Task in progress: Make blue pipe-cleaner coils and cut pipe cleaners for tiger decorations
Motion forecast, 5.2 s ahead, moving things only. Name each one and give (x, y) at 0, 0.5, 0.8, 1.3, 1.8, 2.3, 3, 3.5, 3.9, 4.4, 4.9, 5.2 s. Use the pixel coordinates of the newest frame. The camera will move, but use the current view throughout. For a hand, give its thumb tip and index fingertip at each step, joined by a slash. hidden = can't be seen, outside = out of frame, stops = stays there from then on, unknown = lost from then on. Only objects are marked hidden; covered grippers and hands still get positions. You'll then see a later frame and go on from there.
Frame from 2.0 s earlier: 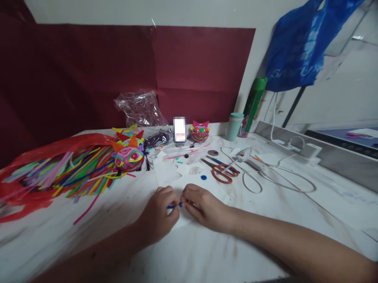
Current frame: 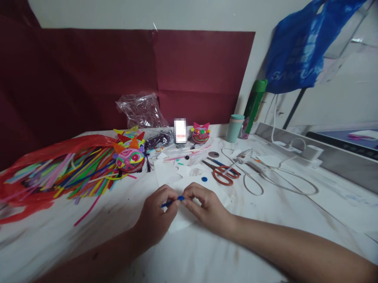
blue pipe-cleaner coil: (181, 199) (181, 201) (181, 207) (181, 201) (181, 198) (181, 203) (182, 197) (181, 205) (178, 195) (182, 197) stops
left hand: (175, 200)/(176, 206) (176, 202)/(177, 209) (176, 205)/(178, 214) (176, 202)/(176, 210) (174, 201)/(175, 208) (175, 203)/(175, 210) (177, 200)/(178, 207) (176, 206)/(177, 214) (175, 196)/(175, 202) (176, 200)/(176, 205) stops
right hand: (183, 200)/(185, 205) (186, 201)/(187, 207) (186, 205)/(185, 212) (187, 201)/(187, 206) (184, 201)/(185, 205) (187, 205)/(185, 210) (186, 198)/(187, 203) (187, 207)/(185, 211) (181, 198)/(182, 198) (183, 197)/(187, 202) (182, 202)/(184, 204) (182, 198)/(185, 201)

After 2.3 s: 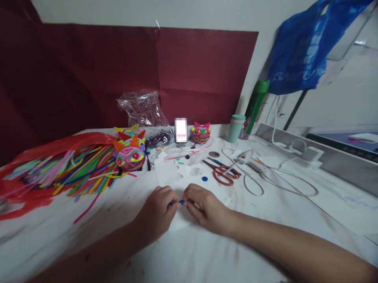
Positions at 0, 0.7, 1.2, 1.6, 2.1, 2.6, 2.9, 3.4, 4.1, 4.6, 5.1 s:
blue pipe-cleaner coil: (182, 202) (183, 196) (182, 204) (179, 194) (182, 196) (181, 196) (181, 195) (182, 207) (183, 196) (182, 209) (181, 196)
left hand: (176, 202)/(176, 209) (178, 199)/(178, 206) (176, 205)/(178, 213) (176, 195)/(175, 201) (177, 198)/(177, 204) (174, 200)/(175, 206) (176, 198)/(177, 205) (175, 207)/(176, 215) (175, 200)/(177, 205) (176, 207)/(178, 214) (175, 199)/(176, 205)
right hand: (188, 204)/(186, 209) (186, 197)/(188, 202) (187, 206)/(185, 210) (182, 197)/(183, 197) (183, 196)/(187, 201) (182, 201)/(185, 203) (182, 197)/(185, 200) (188, 207)/(185, 213) (185, 196)/(187, 201) (188, 209)/(186, 215) (182, 198)/(185, 203)

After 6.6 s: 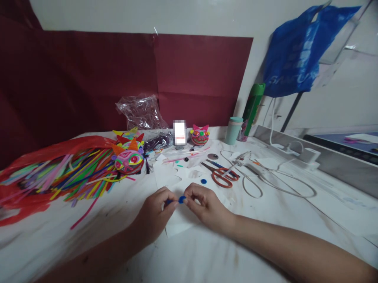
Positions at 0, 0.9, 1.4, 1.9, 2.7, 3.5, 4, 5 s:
blue pipe-cleaner coil: (182, 199) (182, 199) (180, 206) (181, 210) (181, 209) (180, 198) (181, 211) (182, 207)
left hand: (175, 201)/(177, 207) (175, 203)/(176, 206) (173, 206)/(175, 211) (176, 208)/(176, 215) (178, 207)/(176, 213) (179, 202)/(178, 206) (182, 211)/(175, 214) (179, 208)/(175, 213)
right hand: (184, 199)/(186, 205) (184, 200)/(186, 206) (183, 209)/(184, 213) (186, 211)/(186, 216) (182, 212)/(188, 216) (180, 200)/(186, 206) (186, 205)/(179, 204) (184, 204)/(184, 209)

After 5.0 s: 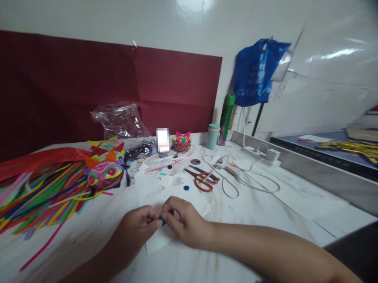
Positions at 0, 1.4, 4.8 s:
blue pipe-cleaner coil: (162, 220) (150, 207) (141, 207)
left hand: (160, 222)/(156, 228) (151, 206)/(144, 213) (141, 209)/(137, 211)
right hand: (165, 217)/(165, 222) (233, 166)/(233, 162) unknown

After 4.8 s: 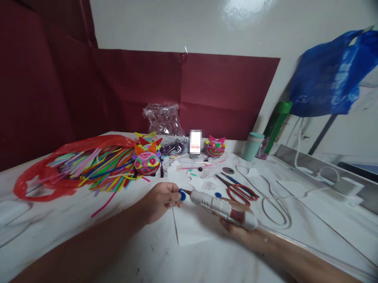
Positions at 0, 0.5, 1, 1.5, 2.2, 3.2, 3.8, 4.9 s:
blue pipe-cleaner coil: (182, 196) (182, 197) (187, 200) (188, 203) (191, 206) (192, 206) (191, 208) (191, 203)
white hot glue gun: hidden (262, 161) (265, 180) stops
left hand: (183, 197)/(178, 198) (187, 196)/(181, 199) (188, 200)/(182, 203) (189, 204)/(184, 207) (191, 206)/(186, 210) (190, 207)/(189, 213) (190, 205)/(191, 214) (191, 203)/(190, 206)

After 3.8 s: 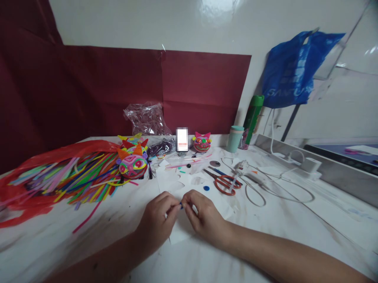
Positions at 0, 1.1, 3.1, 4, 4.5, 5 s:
blue pipe-cleaner coil: (181, 206) (181, 202) (194, 194) stops
left hand: (177, 205)/(179, 213) (178, 201)/(178, 205) (180, 210)/(185, 206) (192, 191)/(196, 187) (185, 201)/(190, 195) (191, 194)/(196, 188)
right hand: (186, 204)/(183, 209) (184, 198)/(183, 204) (213, 189)/(207, 187) (210, 189)/(208, 190) (217, 190)/(211, 189) (217, 187)/(209, 184)

